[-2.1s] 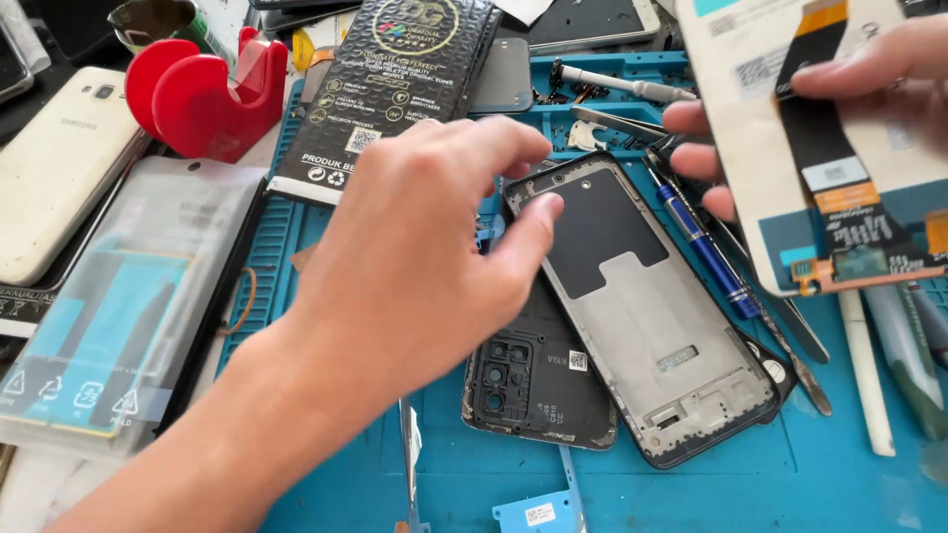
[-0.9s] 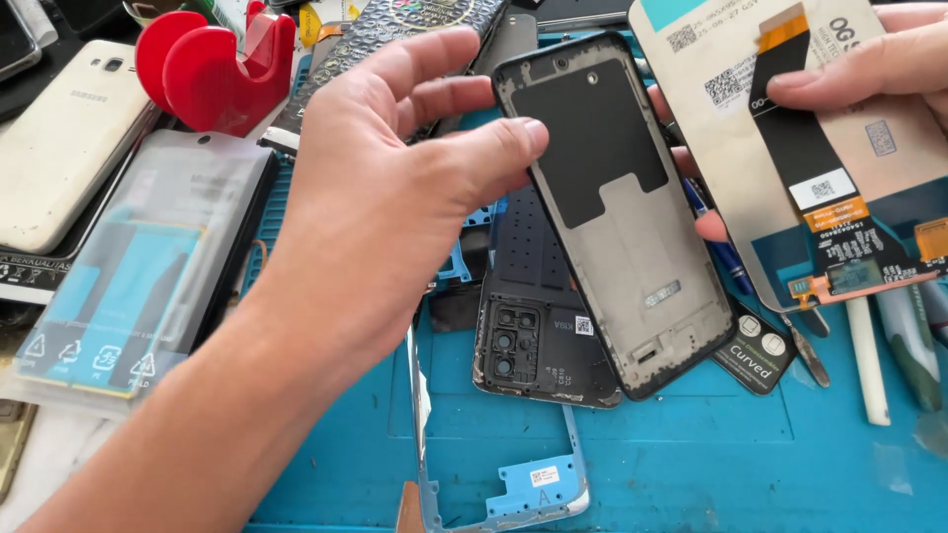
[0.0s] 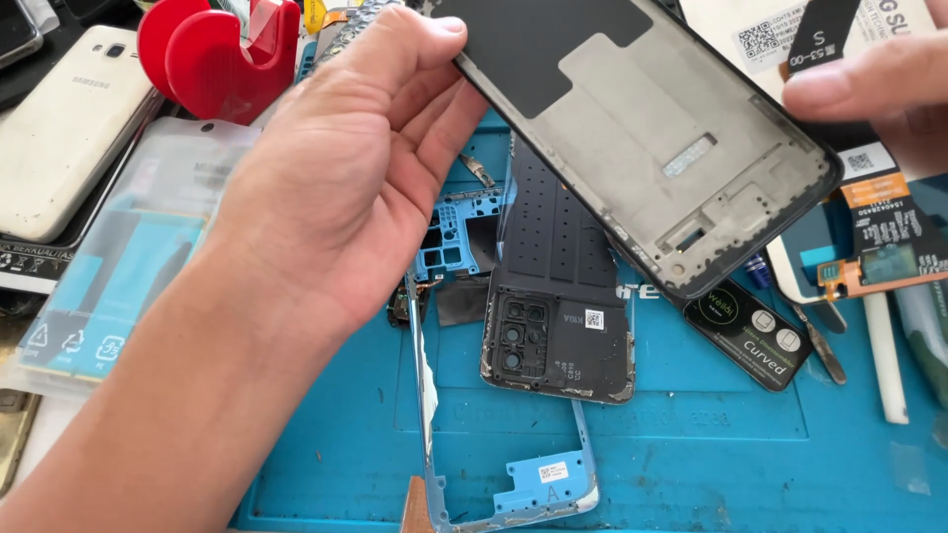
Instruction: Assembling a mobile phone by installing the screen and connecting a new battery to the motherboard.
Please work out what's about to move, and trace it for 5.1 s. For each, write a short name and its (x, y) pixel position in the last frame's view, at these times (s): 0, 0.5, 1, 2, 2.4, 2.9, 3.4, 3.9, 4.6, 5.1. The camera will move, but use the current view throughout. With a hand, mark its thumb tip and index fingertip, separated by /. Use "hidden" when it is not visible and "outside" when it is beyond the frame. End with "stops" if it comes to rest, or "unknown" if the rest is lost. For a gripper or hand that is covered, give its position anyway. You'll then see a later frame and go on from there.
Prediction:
phone chassis with grey metal plate and motherboard: (630, 107) (618, 104) (586, 133) (566, 132) (549, 139) (558, 150) (564, 154) (559, 147) (567, 163) (558, 193)
replacement screen with flex cable: (834, 126) (837, 132) (812, 162) (788, 167) (775, 164) (782, 166) (765, 192) (766, 206) (802, 160) (788, 187)
left hand: (456, 36)/(455, 14) (480, 36)/(537, 25) (549, 141)/(579, 87) (537, 164)/(573, 118) (532, 146)/(554, 116) (554, 127)/(581, 107) (540, 158)/(540, 125) (533, 169)/(509, 149) (580, 128)/(633, 116) (510, 83)/(609, 130)

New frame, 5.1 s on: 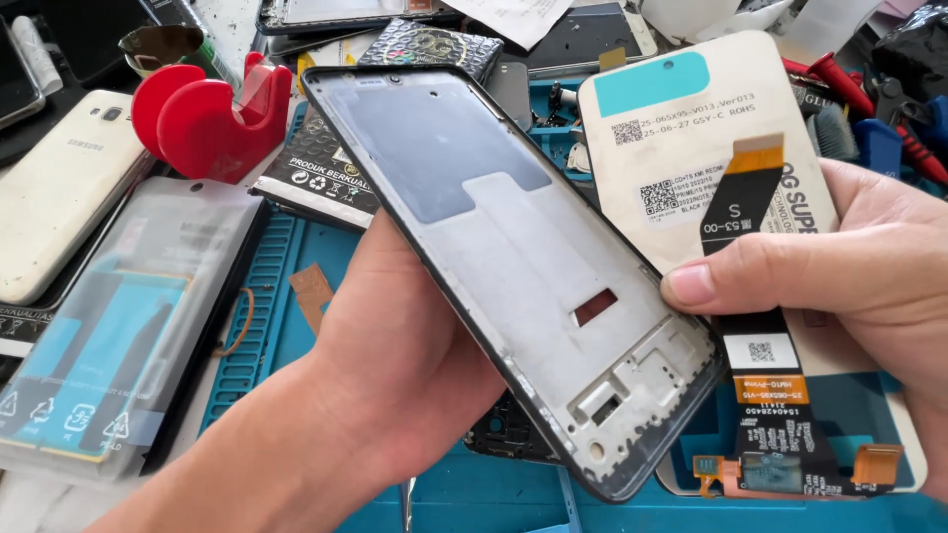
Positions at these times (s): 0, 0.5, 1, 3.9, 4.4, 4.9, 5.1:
phone chassis with grey metal plate and motherboard: (515, 266) (555, 167) (615, 131) (458, 124) (456, 124) (548, 140) (565, 140)
replacement screen with flex cable: (741, 259) (790, 204) (828, 177) hidden hidden (755, 161) (755, 150)
left hand: (471, 157)/(571, 198) (471, 105)/(592, 121) (529, 120)/(572, 100) (442, 138)/(451, 138) (453, 143)/(449, 136) (532, 150)/(516, 119) (527, 170)/(512, 140)
right hand: (605, 144)/(615, 99) (677, 158)/(677, 121) (733, 170)/(738, 136) unknown

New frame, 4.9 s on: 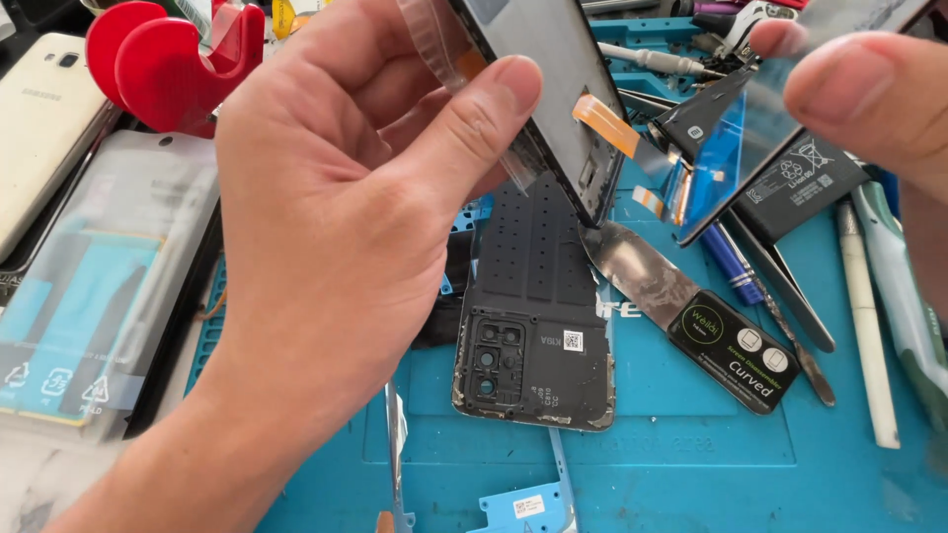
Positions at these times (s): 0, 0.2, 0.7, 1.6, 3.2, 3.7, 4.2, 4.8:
phone chassis with grey metal plate and motherboard: (551, 67) (571, 67) (585, 83) (622, 74) (680, 68) (633, 73) (618, 178) (617, 273)
replacement screen with flex cable: (778, 104) (777, 92) (775, 99) (802, 95) (764, 63) (722, 102) (658, 161) (617, 273)
left hand: (532, 79)/(514, 42) (527, 104)/(509, 69) (511, 145)/(495, 106) (559, 169)/(543, 113) (627, 189)/(619, 91) (630, 174)/(622, 62) (577, 116)/(627, 117) (522, 133)/(561, 171)
right hand: (796, 73)/(753, 82) (788, 90)/(755, 66) (757, 150)/(714, 168) (783, 180)/(721, 203) (676, 150)/(708, 27) unknown

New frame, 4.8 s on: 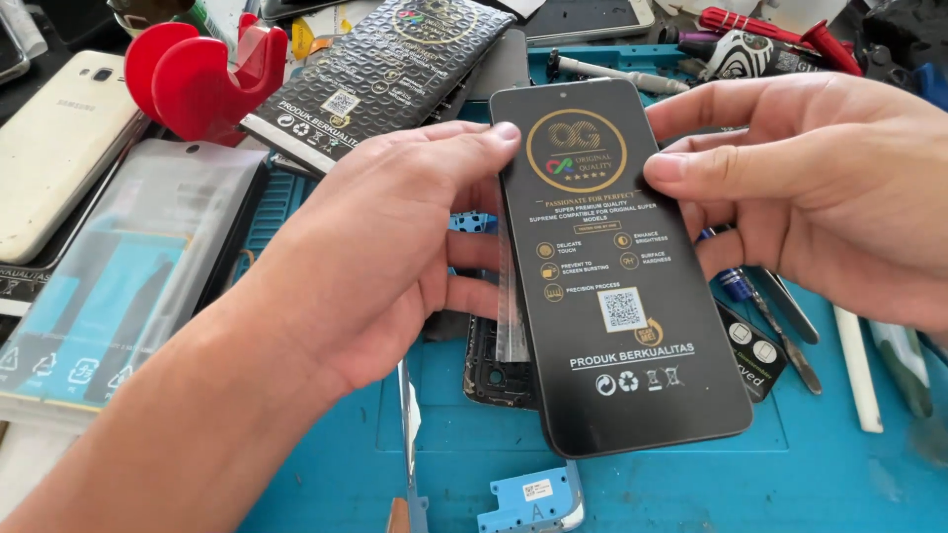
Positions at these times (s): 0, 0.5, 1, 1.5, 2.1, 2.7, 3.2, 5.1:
phone chassis with grey metal plate and motherboard: (610, 264) (577, 245) (580, 160) (594, 156) (584, 193) (624, 160) (533, 232) (428, 75)
replacement screen with flex cable: (610, 264) (577, 245) (580, 160) (594, 156) (584, 193) (615, 160) (565, 223) (447, 62)
left hand: (524, 135)/(559, 169) (487, 134)/(529, 174) (535, 122)/(551, 52) (538, 114)/(528, 19) (555, 136)/(500, 38) (600, 97)/(546, 90) (564, 76)/(646, 159) (496, 114)/(515, 63)
right hand: (654, 164)/(625, 140) (653, 210)/(609, 201) (647, 184)/(623, 160) (669, 168)/(654, 146) (639, 181)/(619, 156) (672, 150)/(656, 96) (647, 210)/(585, 78) unknown

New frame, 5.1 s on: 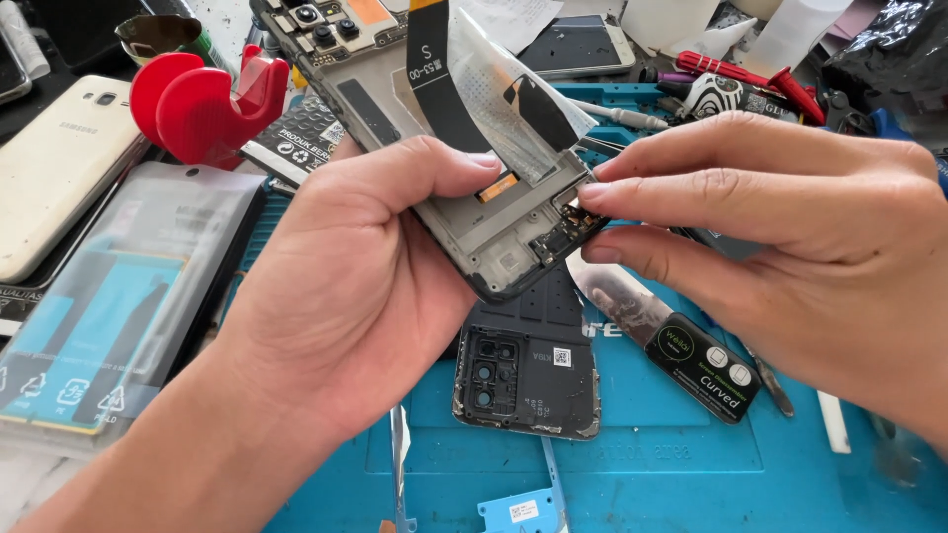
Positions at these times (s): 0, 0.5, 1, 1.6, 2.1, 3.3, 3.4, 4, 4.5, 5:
phone chassis with grey metal plate and motherboard: (430, 126) (417, 128) (446, 144) (456, 162) (512, 170) (569, 220) (570, 222) (580, 228) (585, 237) (599, 238)
replacement screen with flex cable: (447, 116) (439, 118) (456, 131) (466, 148) (509, 167) (577, 216) (587, 217) (616, 253) (590, 261) (606, 232)
left hand: (491, 162)/(509, 117) (491, 160)/(510, 111) (506, 178)/(517, 168) (508, 199)/(517, 186) (528, 209)/(600, 185) (600, 236)/(631, 180) (613, 224)/(637, 184) (596, 244)/(637, 200) (583, 197)/(633, 200) (628, 234)/(659, 196)

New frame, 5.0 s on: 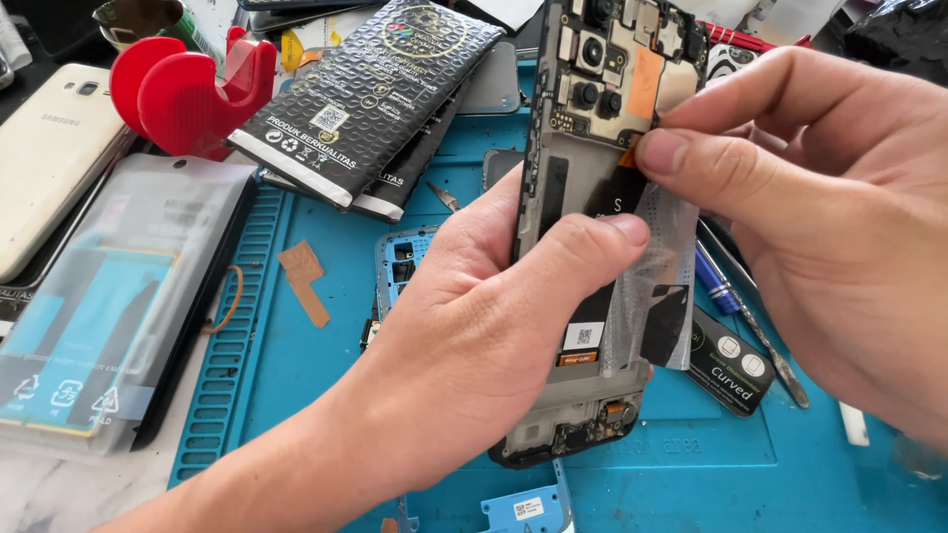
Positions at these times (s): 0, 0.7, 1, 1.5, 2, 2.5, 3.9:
phone chassis with grey metal plate and motherboard: (600, 222) (611, 244) (604, 239) (630, 273) (610, 251) (554, 187) (531, 185)
replacement screen with flex cable: (607, 215) (615, 244) (608, 239) (634, 273) (613, 250) (554, 187) (538, 190)
left hand: (631, 217)/(665, 175) (631, 233)/(676, 191) (620, 218)/(666, 178) (651, 248)/(690, 203) (633, 223)/(667, 186) (556, 149)/(590, 123) (545, 153)/(566, 128)
right hand: (652, 144)/(672, 130) (664, 162)/(633, 88) (674, 145)/(638, 84) (678, 164)/(632, 116) (676, 147)/(632, 108) (712, 84)/(663, 54) (729, 88)/(716, 120)

